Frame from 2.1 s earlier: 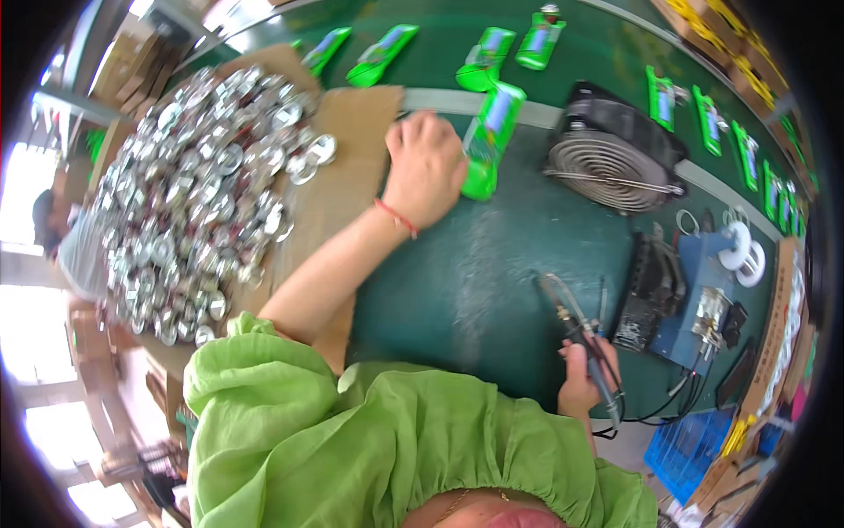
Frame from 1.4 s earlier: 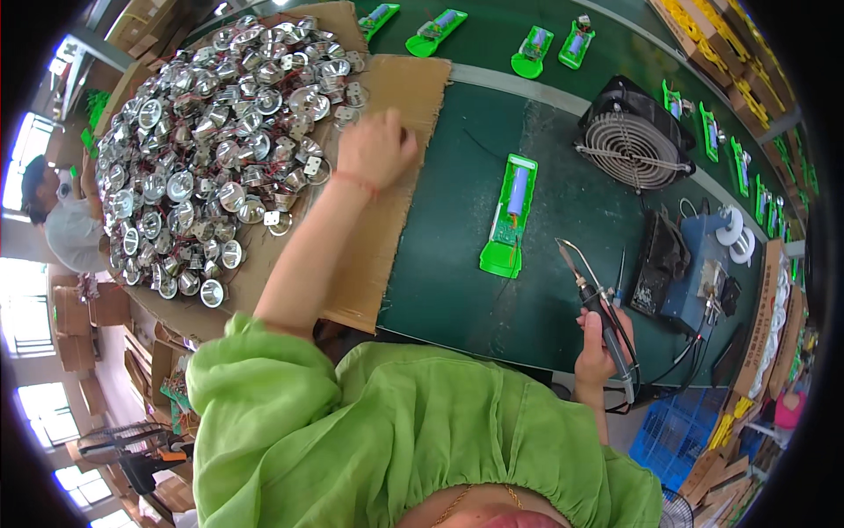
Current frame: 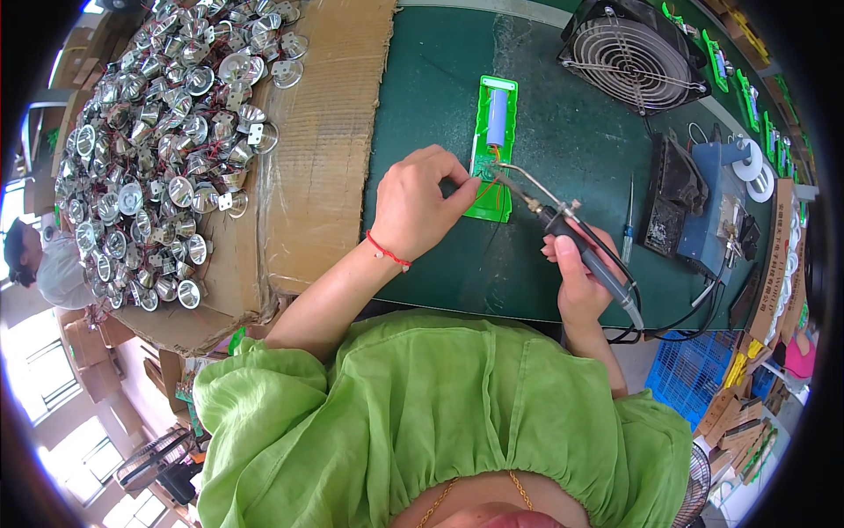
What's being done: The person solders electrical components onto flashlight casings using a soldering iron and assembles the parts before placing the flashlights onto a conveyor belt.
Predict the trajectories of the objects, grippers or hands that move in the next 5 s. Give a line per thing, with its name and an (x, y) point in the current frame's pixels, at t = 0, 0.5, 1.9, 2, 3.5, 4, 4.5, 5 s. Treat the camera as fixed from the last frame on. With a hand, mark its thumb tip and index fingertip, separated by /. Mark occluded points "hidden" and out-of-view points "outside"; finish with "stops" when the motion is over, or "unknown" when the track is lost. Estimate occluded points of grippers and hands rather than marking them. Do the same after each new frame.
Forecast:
soldering iron with solder feeder: (570, 238) (582, 245) (586, 243) (587, 243) (575, 257) (572, 250) stops
silver reflector with wires: hidden (444, 235) hidden hidden (465, 228) stops
left hand: (473, 183)/(457, 187) (478, 175)/(467, 172) (479, 189)/(468, 190) (479, 189)/(469, 191) (474, 181)/(473, 175) stops
right hand: (560, 241)/(571, 220) (571, 251)/(585, 229) (577, 252)/(589, 230) (577, 251)/(590, 230) (564, 262)/(577, 243) (563, 257)/(575, 238) stops

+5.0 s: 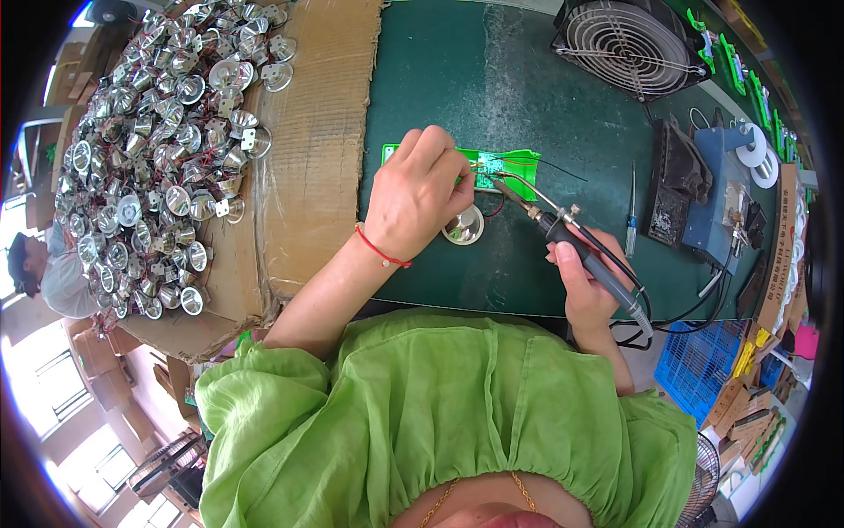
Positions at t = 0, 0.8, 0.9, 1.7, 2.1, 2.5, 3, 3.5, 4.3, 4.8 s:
soldering iron with solder feeder: (570, 242) (596, 238) (600, 235) (622, 216) (612, 228) (623, 213) (613, 223) (585, 237) (556, 220) (566, 221)
green flashlight casing with battery: (468, 170) (468, 170) (468, 170) outside outside stops
green flashlight casing with battery: hidden hidden hidden outside outside (456, 24) (457, 122) stops
silver reflector with wires: (463, 224) (463, 224) (463, 224) outside outside outside outside outside hidden hidden
silver reflector with wires: hidden hidden hidden hidden hidden (274, 67) (245, 64) hidden hidden hidden
left hand: (461, 176)/(461, 171) (462, 175)/(460, 172) (462, 176)/(458, 175) (454, 10)/outside outside (433, 78)/(420, 82) (299, 63)/(274, 77) (368, 135)/(356, 118) (456, 175)/(444, 177) (456, 172)/(445, 178)
right hand: (560, 247)/(572, 227) (589, 244)/(602, 222) (594, 243)/(605, 221) (612, 221)/(622, 205) (600, 228)/(611, 214) (623, 217)/(626, 202) (611, 228)/(616, 211) (573, 242)/(588, 220) (542, 225)/(555, 205) (556, 224)/(570, 204)

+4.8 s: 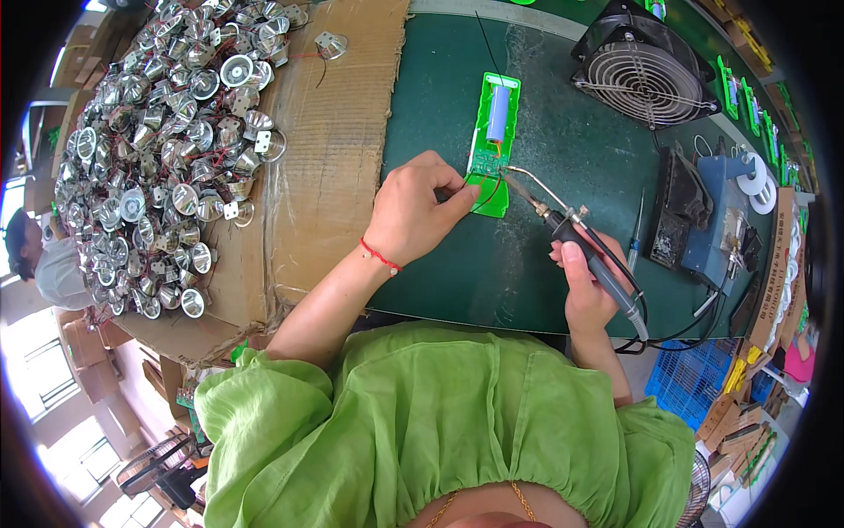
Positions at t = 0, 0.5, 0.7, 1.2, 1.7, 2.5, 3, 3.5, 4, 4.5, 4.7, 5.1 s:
soldering iron with solder feeder: (576, 243) (580, 240) (579, 244) (580, 246) (572, 227) (594, 231) (615, 238) (646, 244) (574, 238) stops
silver reflector with wires: hidden hidden hidden (439, 223) (466, 223) stops
left hand: (473, 190)/(460, 195) (474, 189)/(461, 194) (475, 188)/(460, 193) (459, 195)/(453, 194) (476, 181)/(459, 186) (476, 183)/(458, 190) (459, 126)/(498, 90) (468, 180)/(476, 149) (473, 172)/(471, 165) stops
right hand: (567, 246)/(580, 227) (571, 246)/(583, 226) (570, 251)/(584, 229) (572, 255)/(584, 233) (566, 231)/(575, 212) (592, 232)/(596, 213) (615, 240)/(619, 224) (647, 253)/(653, 230) (564, 246)/(577, 227) (563, 241)/(574, 224) stops

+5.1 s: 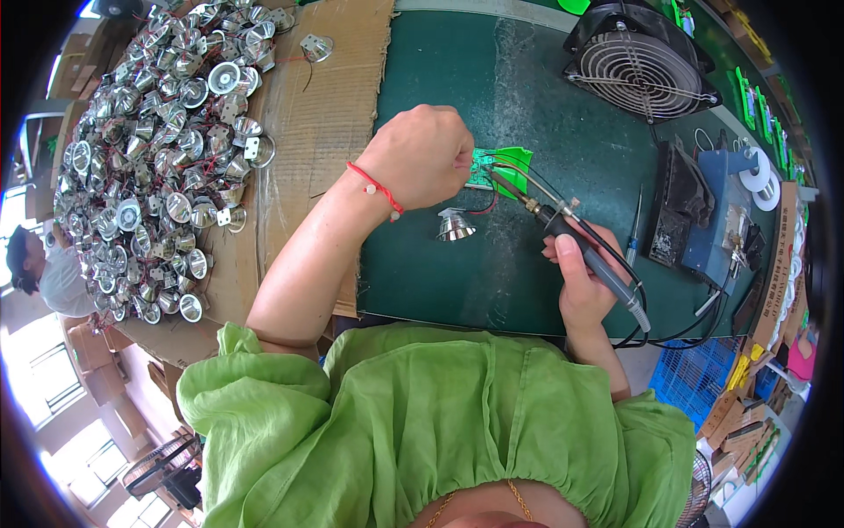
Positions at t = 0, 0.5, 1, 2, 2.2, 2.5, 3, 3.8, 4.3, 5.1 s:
soldering iron with solder feeder: (567, 234) (564, 233) (591, 238) (625, 225) (616, 225) (608, 230) (608, 233) (618, 225) (609, 237) (514, 213)
green flashlight casing with battery: (471, 168) (471, 168) (471, 168) (457, 158) outside outside outside stops
green flashlight casing with battery: hidden hidden hidden outside outside outside outside (422, 142) stops
silver reflector with wires: (455, 226) (455, 226) (455, 226) (461, 225) outside outside outside outside outside hidden
silver reflector with wires: (316, 48) (316, 48) (316, 48) (316, 48) (316, 48) (316, 48) (316, 48) (310, 50) (338, 151) hidden
left hand: (457, 168)/(454, 166) (455, 169)/(453, 168) (457, 168)/(453, 166) (401, 182)/(424, 140) (407, 30)/(390, 8) outside (577, 7)/(570, 4) (316, 61)/(301, 51) (342, 125)/(351, 122) (405, 164)/(391, 165)
right hand: (559, 239)/(570, 221) (558, 238)/(568, 220) (586, 244)/(595, 223) (623, 230)/(628, 214) (610, 230)/(617, 214) (601, 232)/(607, 218) (600, 232)/(604, 220) (618, 231)/(622, 214) (608, 242)/(613, 222) (497, 217)/(509, 196)

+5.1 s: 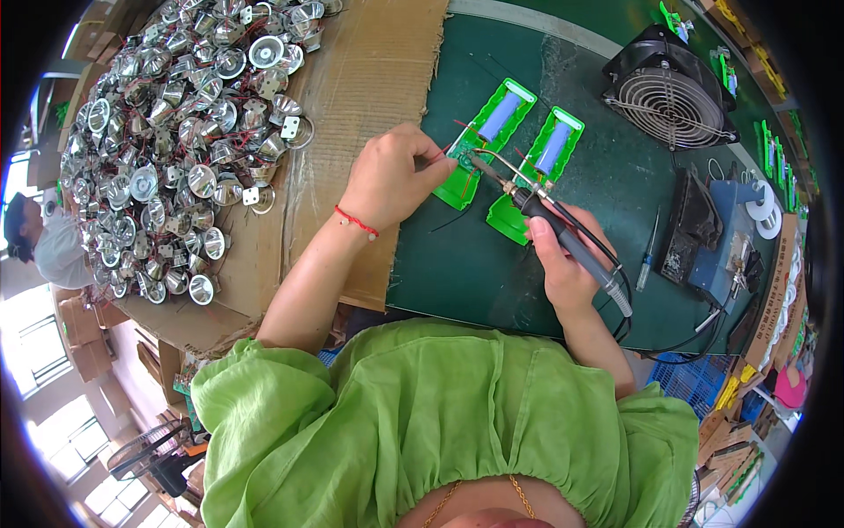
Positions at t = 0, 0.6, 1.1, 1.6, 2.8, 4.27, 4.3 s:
soldering iron with solder feeder: (551, 222) (577, 223) (563, 230) (554, 228) (646, 236) (640, 230) (642, 230)
green flashlight casing with battery: (484, 143) (484, 143) (484, 143) (484, 143) (488, 143) (302, 12) (314, 13)
silver reflector with wires: hidden hidden (409, 201) hidden (405, 201) (383, 130) (383, 133)
left hand: (448, 163)/(433, 163) (449, 162)/(433, 164) (431, 169)/(430, 173) (456, 177)/(443, 172) (520, 119)/(508, 73) outside outside
right hand: (535, 224)/(547, 206) (572, 230)/(582, 209) (558, 240)/(571, 216) (544, 233)/(556, 215) (648, 237)/(653, 223) (643, 237)/(644, 221) (643, 237)/(644, 221)

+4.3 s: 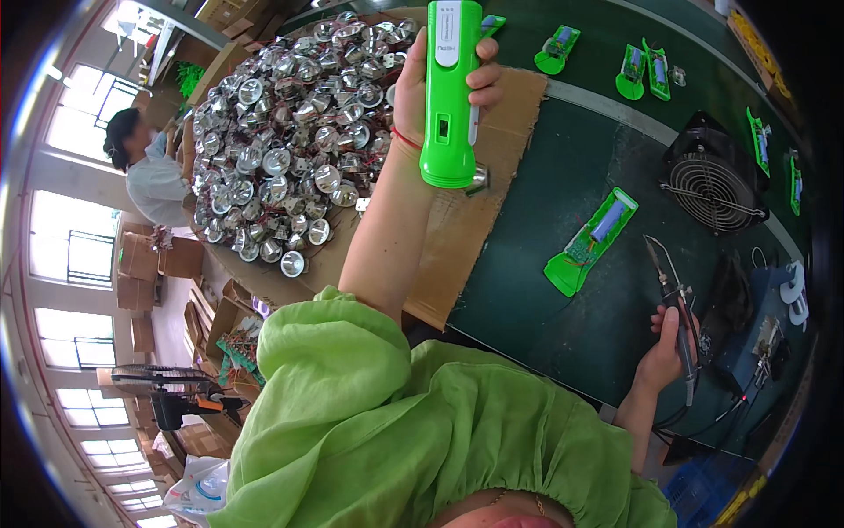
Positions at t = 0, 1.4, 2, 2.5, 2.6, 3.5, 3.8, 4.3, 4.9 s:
soldering iron with solder feeder: (677, 306) (613, 263) (615, 252) (615, 263) (608, 257) (666, 322) (666, 322) (666, 322) (682, 325)
green flashlight casing with battery: (450, 92) (527, 175) (525, 172) (530, 176) (527, 173) (179, 210) (200, 202) (200, 166) hidden
silver reflector with wires: (477, 180) hidden hidden hidden hidden (200, 252) (221, 236) hidden hidden
left hand: (418, 32)/(468, 24) (469, 105)/(529, 85) (459, 106)/(522, 92) (480, 112)/(533, 97) (467, 107)/(527, 90) (155, 188)/(163, 190) (191, 180)/(190, 191) (194, 168)/(192, 166) (625, 98)/(618, 68)
right hand: (675, 311)/(679, 298) (560, 272)/(615, 218) (572, 265)/(619, 216) (574, 270)/(620, 222) (569, 265)/(617, 217) (677, 298)/(672, 280) (679, 296)/(673, 281) (682, 313)/(674, 294) (660, 330)/(675, 316)

